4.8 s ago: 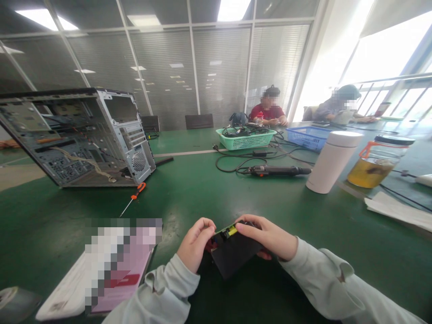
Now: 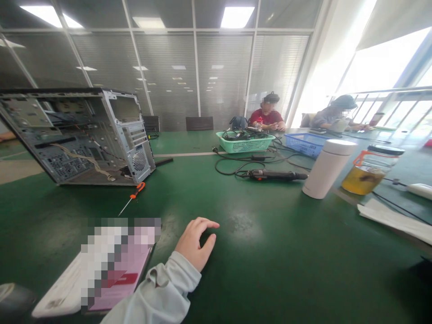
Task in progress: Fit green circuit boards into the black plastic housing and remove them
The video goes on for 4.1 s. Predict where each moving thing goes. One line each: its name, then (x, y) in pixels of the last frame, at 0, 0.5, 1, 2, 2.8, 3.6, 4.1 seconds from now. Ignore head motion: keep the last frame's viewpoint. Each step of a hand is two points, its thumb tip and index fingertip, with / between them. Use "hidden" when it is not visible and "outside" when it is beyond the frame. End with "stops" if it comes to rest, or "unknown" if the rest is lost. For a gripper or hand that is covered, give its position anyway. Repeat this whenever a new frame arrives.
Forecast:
black plastic housing: hidden hidden hidden (225, 237) (244, 233) (252, 234) (246, 214)
green circuit board with display: hidden hidden hidden (211, 236) (230, 229) (213, 230) (201, 219)
left hand: (212, 234)/(218, 229) (212, 235)/(219, 229) (215, 239)/(219, 220) (202, 214)/(207, 246) (233, 251)/(218, 246) (205, 225)/(215, 226) (196, 219)/(211, 212)

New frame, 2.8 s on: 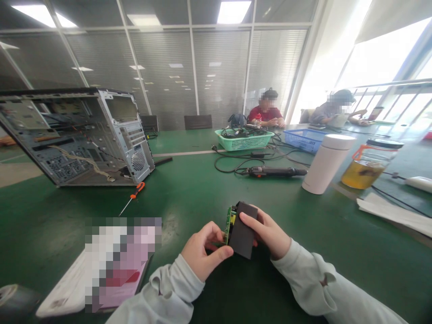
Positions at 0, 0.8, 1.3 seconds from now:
black plastic housing: (244, 229) (252, 231) (246, 210)
green circuit board with display: (229, 226) (214, 227) (201, 217)
left hand: (233, 248)/(219, 244) (205, 223)/(215, 223) (196, 218)/(211, 210)
right hand: (238, 214)/(239, 213) (243, 211)/(241, 213) (254, 207)/(238, 217)

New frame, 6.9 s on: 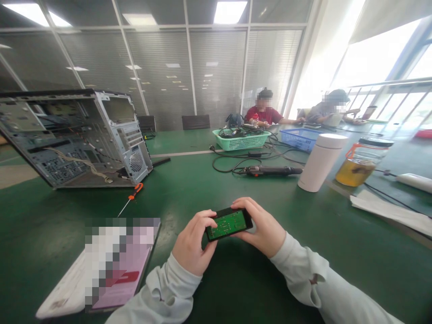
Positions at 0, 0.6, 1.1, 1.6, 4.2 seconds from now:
black plastic housing: (228, 224) (230, 231) (233, 237) (231, 257) hidden
green circuit board with display: (227, 224) (229, 228) (234, 234) (230, 235) (215, 218)
left hand: (211, 235)/(216, 230) (218, 233)/(217, 226) (223, 236)/(221, 231) (218, 233)/(227, 237) (206, 221)/(210, 215)
right hand: (234, 231)/(233, 209) (236, 242)/(235, 223) (233, 251)/(236, 230) (231, 241)/(226, 232) (323, 258)/(315, 222)

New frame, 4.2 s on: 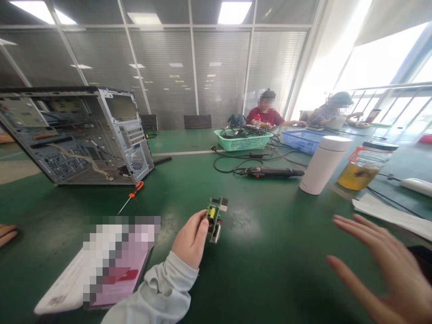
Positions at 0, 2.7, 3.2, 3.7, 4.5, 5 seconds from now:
black plastic housing: hidden hidden hidden (296, 231) (223, 236) (232, 226)
green circuit board with display: hidden hidden hidden (296, 227) (210, 235) (228, 218)
left hand: (206, 221)/(211, 215) (216, 243)/(221, 224) (216, 244)/(220, 224) (218, 245)/(217, 214) (198, 212)/(199, 237) (215, 224)/(211, 219)

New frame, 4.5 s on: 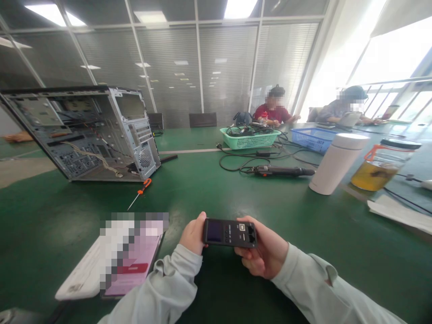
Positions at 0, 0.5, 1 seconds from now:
black plastic housing: (230, 233) (239, 224) (242, 231)
green circuit board with display: (217, 232) (236, 215) (238, 222)
left hand: (205, 209)/(206, 233) (223, 222)/(219, 217) (228, 231)/(220, 229)
right hand: (239, 222)/(239, 244) (238, 218)/(242, 205) (239, 225)/(241, 212)

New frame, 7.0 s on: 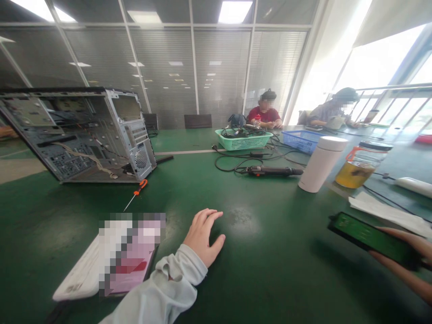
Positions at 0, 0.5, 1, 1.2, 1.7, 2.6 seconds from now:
black plastic housing: hidden (226, 212) (228, 229) (226, 229) (231, 221) (232, 229)
green circuit board with display: hidden (225, 207) (215, 230) (214, 230) (231, 222) (232, 228)
left hand: (220, 235)/(222, 214) (216, 220)/(214, 203) unknown

